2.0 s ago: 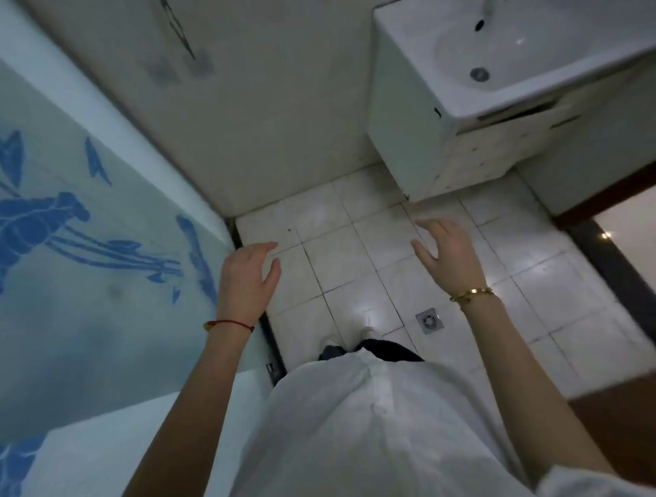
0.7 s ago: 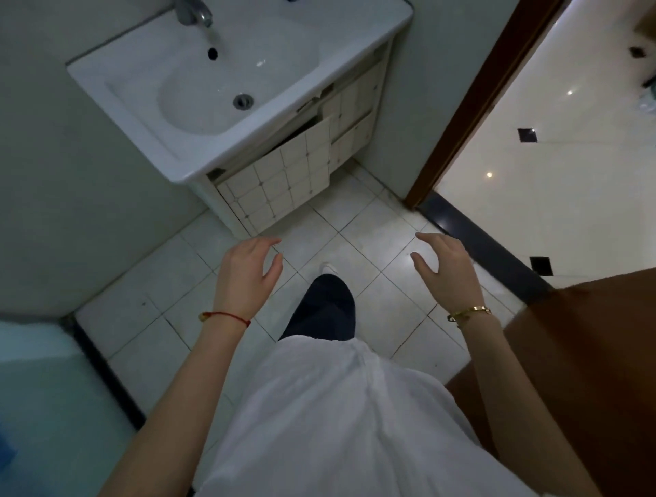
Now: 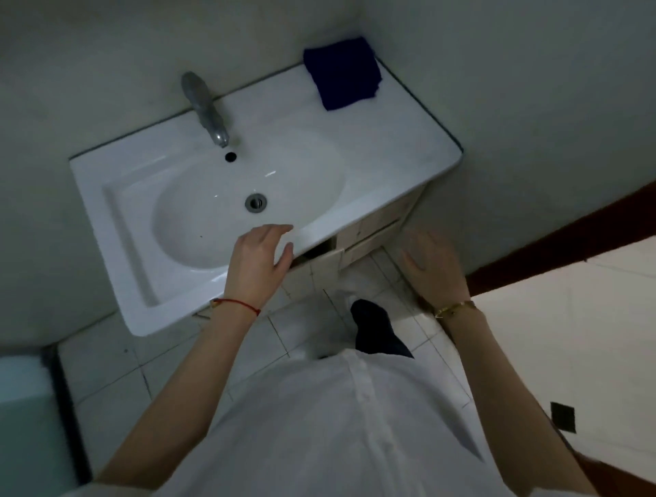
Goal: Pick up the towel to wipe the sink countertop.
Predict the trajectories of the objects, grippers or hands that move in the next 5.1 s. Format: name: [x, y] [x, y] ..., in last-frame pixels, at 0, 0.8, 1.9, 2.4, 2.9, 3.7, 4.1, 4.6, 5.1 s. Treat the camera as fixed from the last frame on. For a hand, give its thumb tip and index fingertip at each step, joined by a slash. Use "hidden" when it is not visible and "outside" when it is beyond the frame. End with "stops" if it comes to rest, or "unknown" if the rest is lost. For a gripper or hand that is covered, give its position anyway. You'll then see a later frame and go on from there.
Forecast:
dark blue towel: [343, 73] [343, 73] [336, 92] [293, 143] [166, 169] [149, 153] [129, 161] [125, 162] [123, 163]
left hand: [286, 245]/[286, 229] [293, 121]/[288, 110] [296, 124]/[291, 117] [234, 187]/[226, 180] [107, 236]/[96, 227] [114, 216]/[94, 203] stops
right hand: [403, 249]/[404, 234] [355, 78]/[354, 53] [340, 91]/[337, 78] [298, 139]/[290, 123] [168, 166]/[161, 146] [144, 156]/[141, 134] [130, 169]/[121, 147] [124, 172]/[109, 149] [119, 174]/[105, 153]

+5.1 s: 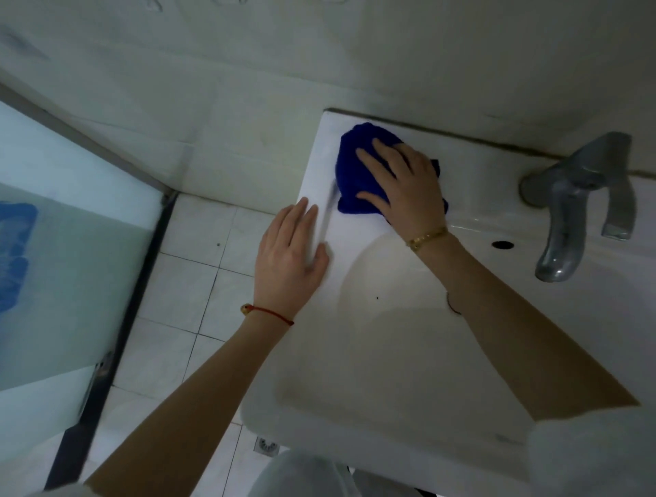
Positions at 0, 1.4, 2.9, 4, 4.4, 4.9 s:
dark blue towel: [377, 170] [403, 175] [438, 185] [481, 197] [357, 161] [344, 169]
left hand: [320, 241]/[308, 208] [320, 243]/[310, 208] [320, 243]/[306, 204] [320, 242]/[306, 203] [322, 245]/[304, 207] [315, 275]/[296, 232]
right hand: [364, 186]/[371, 147] [383, 193]/[396, 150] [417, 200]/[435, 157] [455, 206]/[490, 168] [333, 170]/[341, 137] [331, 173]/[330, 138]

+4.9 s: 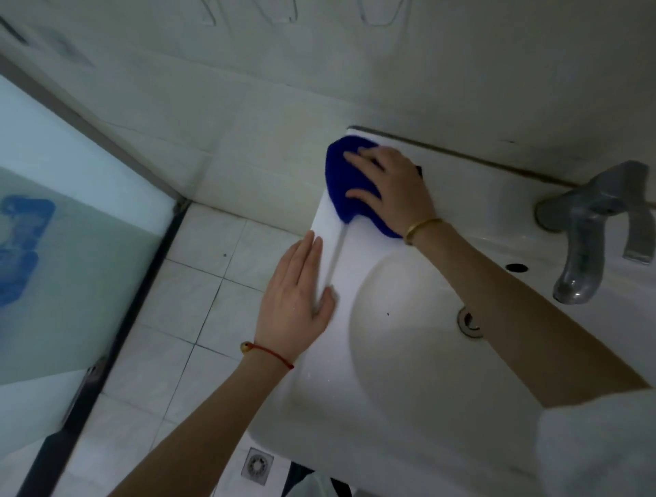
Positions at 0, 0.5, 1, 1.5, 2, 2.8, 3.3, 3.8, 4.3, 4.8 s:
dark blue towel: [364, 182] [373, 237] [371, 244] [439, 232] [444, 202] [406, 195] [409, 194] [399, 189] [409, 190] [415, 191]
left hand: [329, 284]/[313, 240] [327, 286]/[314, 241] [328, 286]/[313, 242] [336, 257]/[323, 213] [341, 246]/[335, 203] [341, 244]/[335, 202] [339, 246]/[335, 202] [341, 245]/[335, 202] [341, 245]/[332, 199] [340, 253]/[322, 205]
right hand: [351, 186]/[353, 153] [365, 239]/[372, 211] [360, 246]/[369, 218] [429, 227]/[444, 196] [424, 210]/[448, 170] [389, 209]/[405, 164] [392, 208]/[415, 165] [380, 205]/[392, 163] [384, 206]/[401, 162] [387, 207]/[408, 162]

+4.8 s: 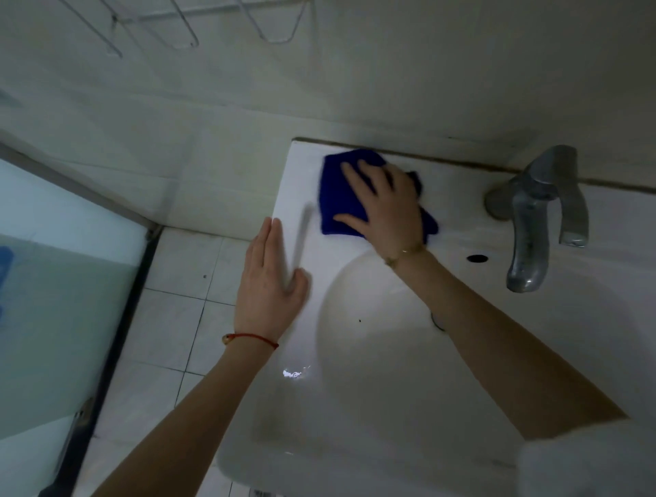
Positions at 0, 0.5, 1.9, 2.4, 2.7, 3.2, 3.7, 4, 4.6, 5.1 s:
dark blue towel: [366, 195] [396, 199] [314, 201] [290, 226] [296, 228] [319, 280] [320, 281] [333, 251] [350, 193] [339, 195]
left hand: [297, 267]/[272, 222] [297, 268]/[272, 221] [291, 299]/[261, 252] [288, 312]/[258, 268] [287, 311]/[257, 268] [284, 329]/[258, 282] [282, 333]/[256, 283] [284, 330]/[257, 282] [296, 277]/[272, 230] [296, 275]/[272, 227]
right hand: [340, 214]/[355, 167] [365, 217]/[391, 169] [301, 214]/[296, 175] [285, 234]/[274, 200] [291, 237]/[287, 200] [304, 285]/[320, 249] [306, 283]/[319, 251] [325, 257]/[332, 229] [326, 203]/[336, 165] [320, 213]/[329, 165]

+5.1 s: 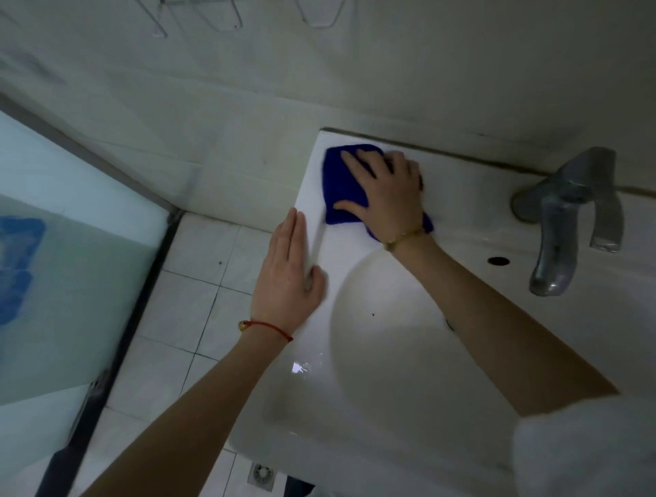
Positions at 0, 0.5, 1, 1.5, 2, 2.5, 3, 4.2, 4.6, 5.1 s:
dark blue towel: [363, 188] [368, 181] [449, 198] [316, 226] [306, 294] [322, 311] [314, 332] [325, 312] [316, 382] [321, 376]
left hand: [314, 264]/[296, 214] [313, 264]/[296, 216] [313, 265]/[296, 216] [304, 306]/[271, 259] [290, 349]/[255, 304] [285, 358]/[255, 315] [285, 364]/[264, 318] [279, 366]/[264, 320] [273, 378]/[262, 322] [277, 375]/[263, 322]
right hand: [342, 204]/[355, 157] [344, 183]/[366, 146] [437, 192]/[472, 170] [298, 234]/[299, 199] [296, 299]/[296, 258] [312, 314]/[326, 278] [308, 342]/[319, 303] [313, 317]/[327, 282] [302, 394]/[310, 344] [305, 382]/[312, 334]

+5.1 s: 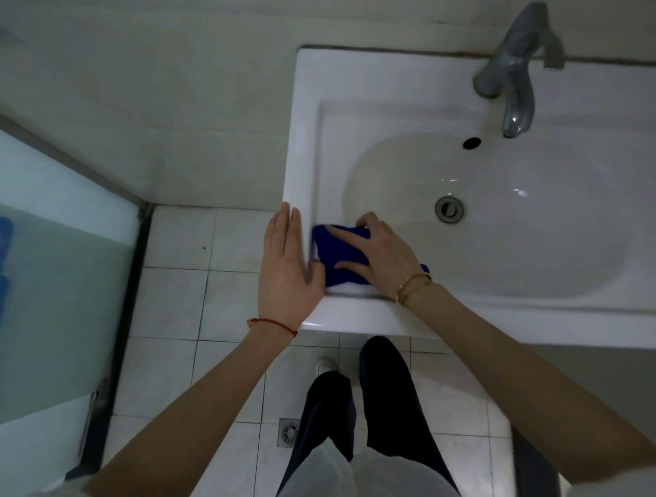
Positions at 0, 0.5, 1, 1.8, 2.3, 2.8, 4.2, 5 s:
dark blue towel: [348, 254] [339, 248] [303, 226] [366, 294] [401, 310] [369, 307] [412, 311] [553, 318]
left hand: [311, 259]/[290, 211] [310, 281]/[271, 249] [309, 277]/[273, 254] [304, 289]/[287, 255] [307, 252]/[296, 219] [309, 250]/[298, 217] [334, 264]/[328, 228] [434, 293]/[420, 295]
right hand: [336, 259]/[333, 222] [330, 255]/[330, 215] [285, 230]/[284, 194] [353, 299]/[354, 272] [377, 316]/[384, 285] [363, 312]/[368, 280] [395, 326]/[400, 288] [547, 340]/[529, 296]

